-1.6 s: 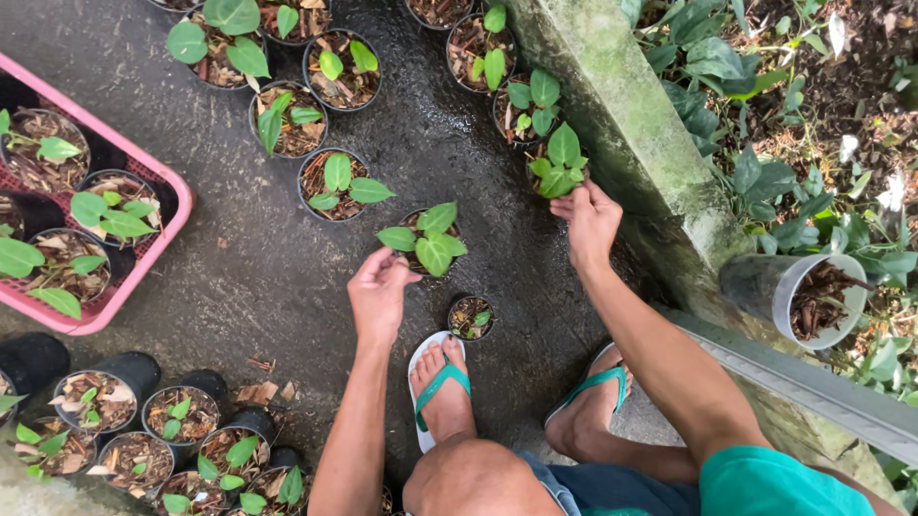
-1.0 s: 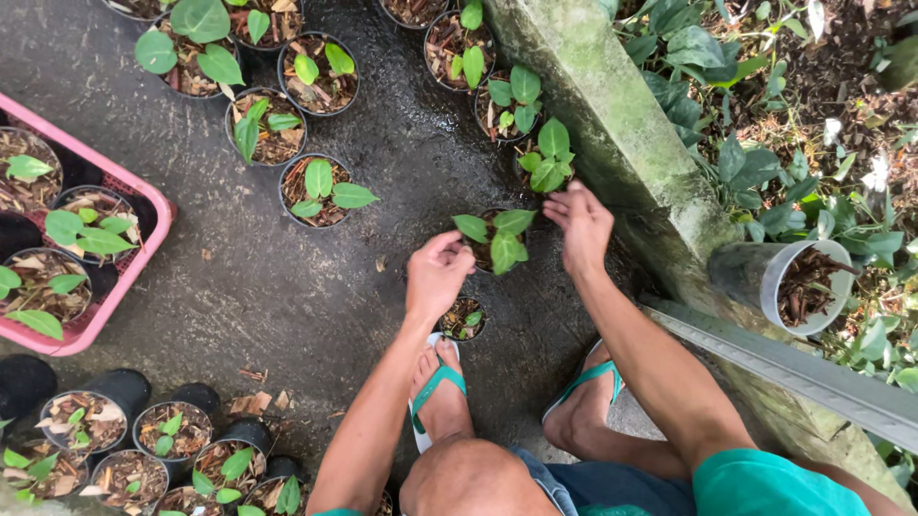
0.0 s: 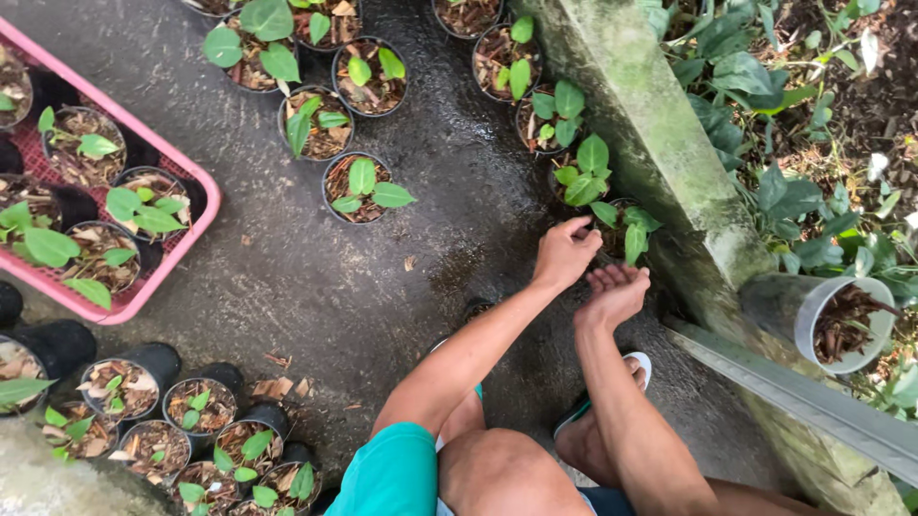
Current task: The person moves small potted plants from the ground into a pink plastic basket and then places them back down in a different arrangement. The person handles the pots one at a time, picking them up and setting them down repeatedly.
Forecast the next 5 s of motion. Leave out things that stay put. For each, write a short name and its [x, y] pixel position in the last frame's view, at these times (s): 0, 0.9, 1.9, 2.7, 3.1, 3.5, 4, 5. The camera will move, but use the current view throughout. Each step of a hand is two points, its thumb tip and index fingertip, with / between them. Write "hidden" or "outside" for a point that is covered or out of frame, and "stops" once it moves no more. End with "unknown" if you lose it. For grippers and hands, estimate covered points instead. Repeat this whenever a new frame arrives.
black pot with three-leaf seedling: [357, 188] [358, 190] [655, 286] [651, 279] stops
black pot with two lime leaves: [370, 77] [370, 77] [370, 77] [370, 77] [368, 74] [421, 139] [609, 320] [679, 314]
black pot with narrow-leaf seedling: [316, 123] [316, 123] [316, 123] [316, 123] [314, 121] [318, 138] [411, 191] [602, 295]
left hand: [600, 233]/[589, 217] [323, 203]/[325, 184] [441, 180]/[444, 168] [361, 185]/[356, 175] [323, 156]/[309, 151] [318, 168]/[310, 160] [394, 213]/[383, 203] [573, 300]/[572, 279]
right hand: [647, 272]/[624, 267] [386, 205]/[386, 186] [649, 310]/[641, 304] [542, 245]/[545, 235] [391, 94]/[409, 78] [447, 155]/[448, 131] [617, 341]/[616, 323] [649, 349]/[643, 334]

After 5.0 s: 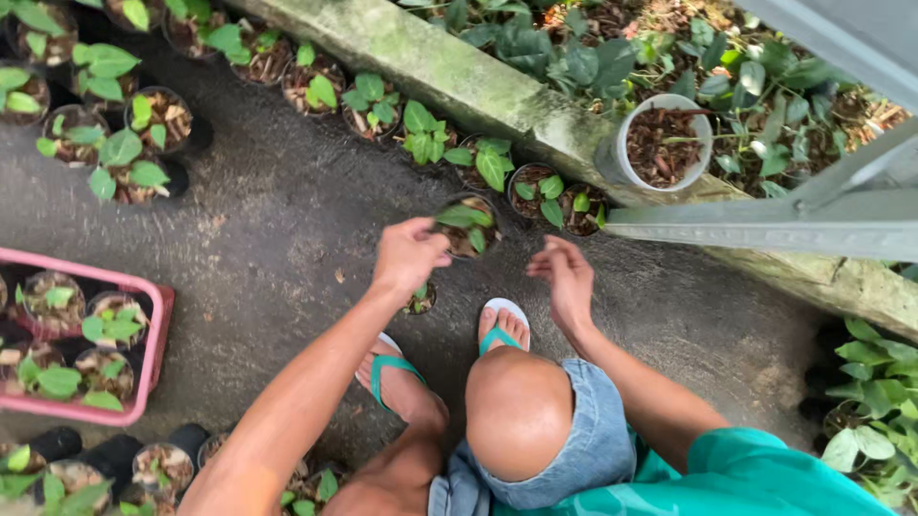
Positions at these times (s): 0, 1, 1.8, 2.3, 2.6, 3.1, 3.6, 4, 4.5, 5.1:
black pot with narrow-leaf seedling: [468, 226] [664, 265] [663, 255] stops
black pot with round-leaf seedling: [131, 172] [131, 172] [131, 172] [131, 172] [130, 179] [135, 174] [297, 210] [548, 252] [614, 269] [647, 289]
black pot with two-leaf seedling: [159, 120] [159, 120] [159, 120] [159, 120] [161, 121] [237, 157] [504, 250] [648, 313] [705, 274] [711, 276]
left hand: [445, 242]/[445, 226] [503, 237]/[496, 221] [197, 316]/[218, 308] [166, 217]/[174, 216] [149, 206]/[161, 210] [157, 203]/[159, 202] [285, 230]/[287, 229] [507, 247]/[508, 243] [574, 259]/[570, 257] [608, 276]/[603, 273]
right hand: [555, 252]/[550, 242] [668, 288]/[660, 277] [535, 256]/[538, 245] [230, 166]/[228, 153] [182, 120]/[194, 121] [265, 151]/[266, 160] [533, 259]/[528, 248] [663, 335]/[651, 325] [704, 295]/[692, 286] [663, 307]/[648, 289]

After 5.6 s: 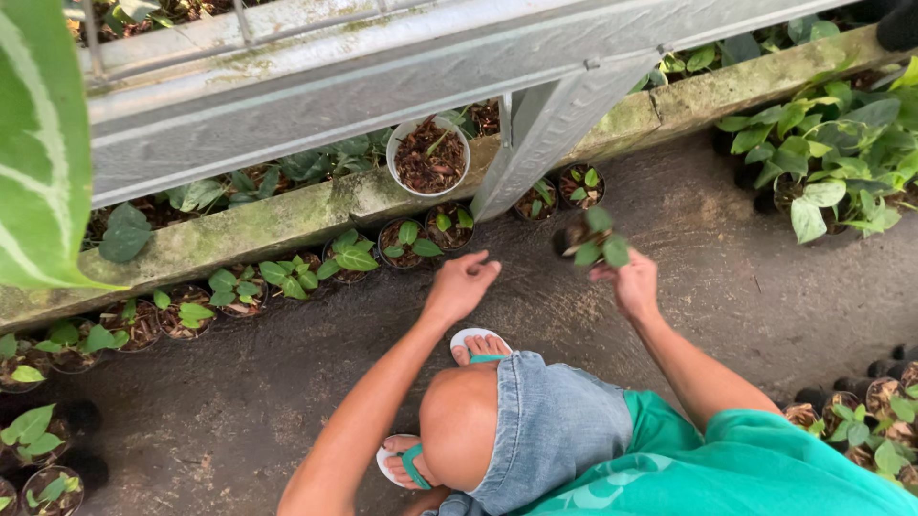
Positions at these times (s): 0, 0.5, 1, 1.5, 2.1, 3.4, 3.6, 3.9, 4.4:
black pot with round-leaf seedling: [591, 241] [628, 180] stops
black pot with small-leaf seedling: [52, 492] [52, 492] [52, 492] [52, 492] [48, 495] [228, 399] [349, 330] [481, 272] [522, 249]
black pot with broad-leaf seedling: [34, 434] [34, 434] [34, 434] [34, 434] [34, 434] [325, 328] [453, 284] [619, 234] [686, 169]
left hand: [497, 267]/[483, 254] [414, 273]/[408, 264] [318, 311]/[319, 305] [128, 439]/[135, 433] [83, 495]/[93, 490] [242, 414]/[241, 398] [338, 347]/[337, 330] [454, 282]/[454, 270] [492, 261]/[487, 252]
right hand: [611, 253]/[600, 246] [636, 187]/[627, 187] [617, 187]/[614, 183] [533, 244]/[537, 233] [113, 423]/[117, 417] [365, 312]/[356, 305] [485, 280]/[476, 273] [634, 252]/[629, 246] [686, 180]/[681, 181]

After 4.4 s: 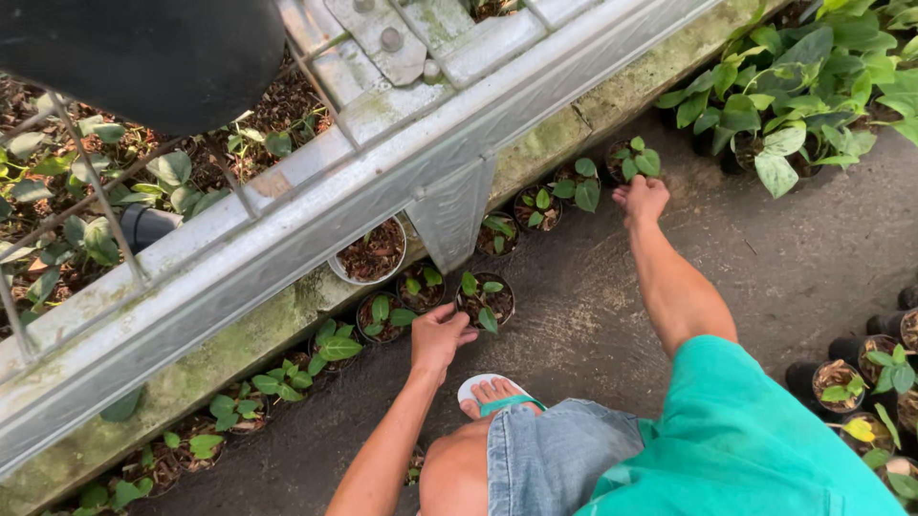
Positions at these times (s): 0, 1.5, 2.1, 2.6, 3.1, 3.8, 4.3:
black pot with small-leaf seedling: [485, 300] [622, 231] [658, 138] [650, 137] [638, 149] hidden hidden
left hand: [464, 314]/[460, 304] [508, 306]/[490, 282] [414, 333]/[405, 320] [377, 354]/[368, 345] [326, 383]/[328, 376] outside outside
right hand: [639, 170]/[636, 172] [644, 247]/[632, 247] [660, 146]/[652, 149] [648, 146]/[642, 150] [577, 247]/[589, 251] [329, 453]/[325, 446] [396, 443]/[387, 445]

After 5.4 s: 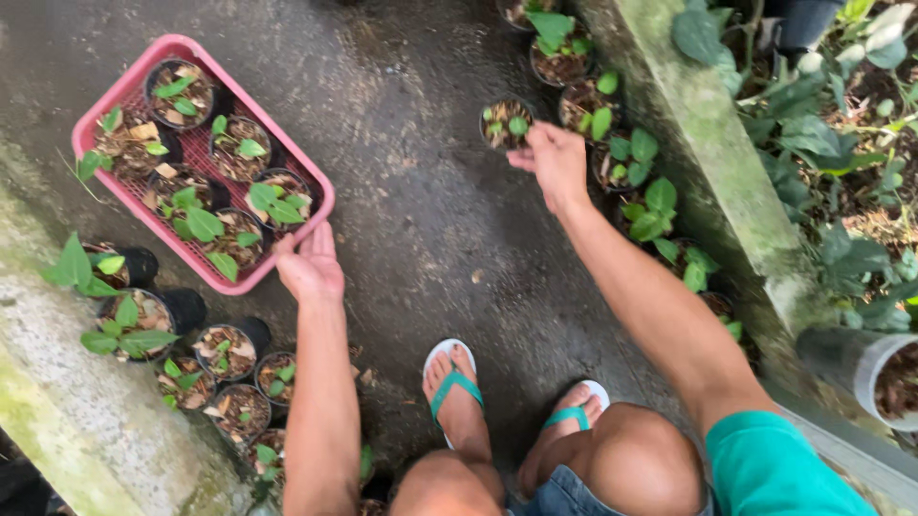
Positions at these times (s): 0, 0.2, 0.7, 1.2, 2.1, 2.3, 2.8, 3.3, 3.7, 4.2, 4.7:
small black pot with tiny seedling: [506, 125] [471, 44] outside outside stops
black pot with bark and small seedling: [240, 148] [240, 148] [240, 148] [240, 148] [237, 148] [222, 141] [415, 42] [474, 16] [464, 15] stops
black pot with leafy seedling and wood chip: [280, 201] [280, 201] [280, 201] [280, 201] [280, 201] [280, 201] [280, 201] [280, 201] [280, 201] [280, 195] [388, 104]
right hand: [534, 131]/[522, 126] [498, 56]/[486, 61] outside [414, 8]/[417, 5] [239, 118]/[254, 119] [230, 108]/[240, 108] [448, 48]/[440, 57] [499, 32]/[492, 40] [355, 112]/[352, 106] [281, 166]/[288, 167] [414, 103]/[406, 100]

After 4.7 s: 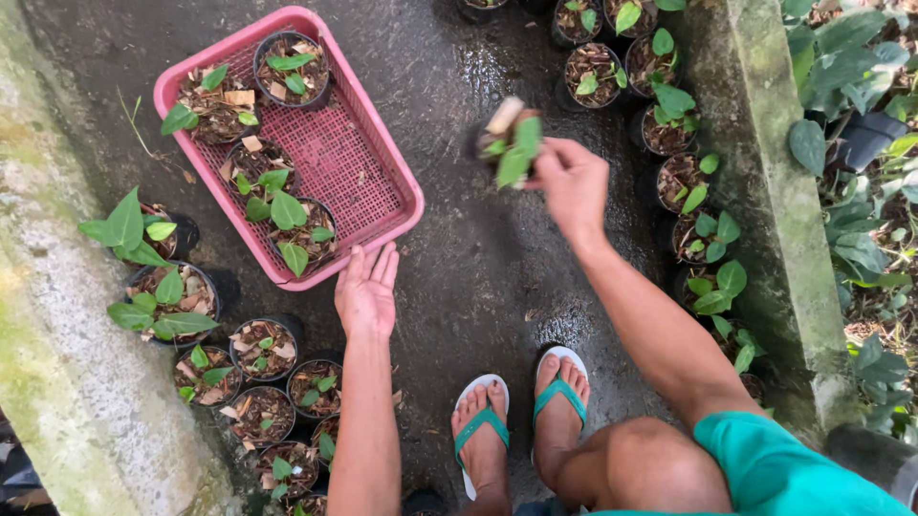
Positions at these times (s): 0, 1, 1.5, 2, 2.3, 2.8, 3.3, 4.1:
black pot with leafy seedling and wood chip: [511, 145] [613, 136] stops
black pot with two large leaves: [301, 234] [301, 234] [303, 236] [329, 225] [502, 201] [624, 201] [624, 194] [624, 194]
right hand: [542, 152]/[531, 145] [607, 172]/[607, 173] [322, 213]/[330, 211] [359, 203]/[363, 203] [531, 210]/[519, 214] [640, 222]/[627, 218] [577, 222]/[573, 221] [324, 92]/[321, 103]

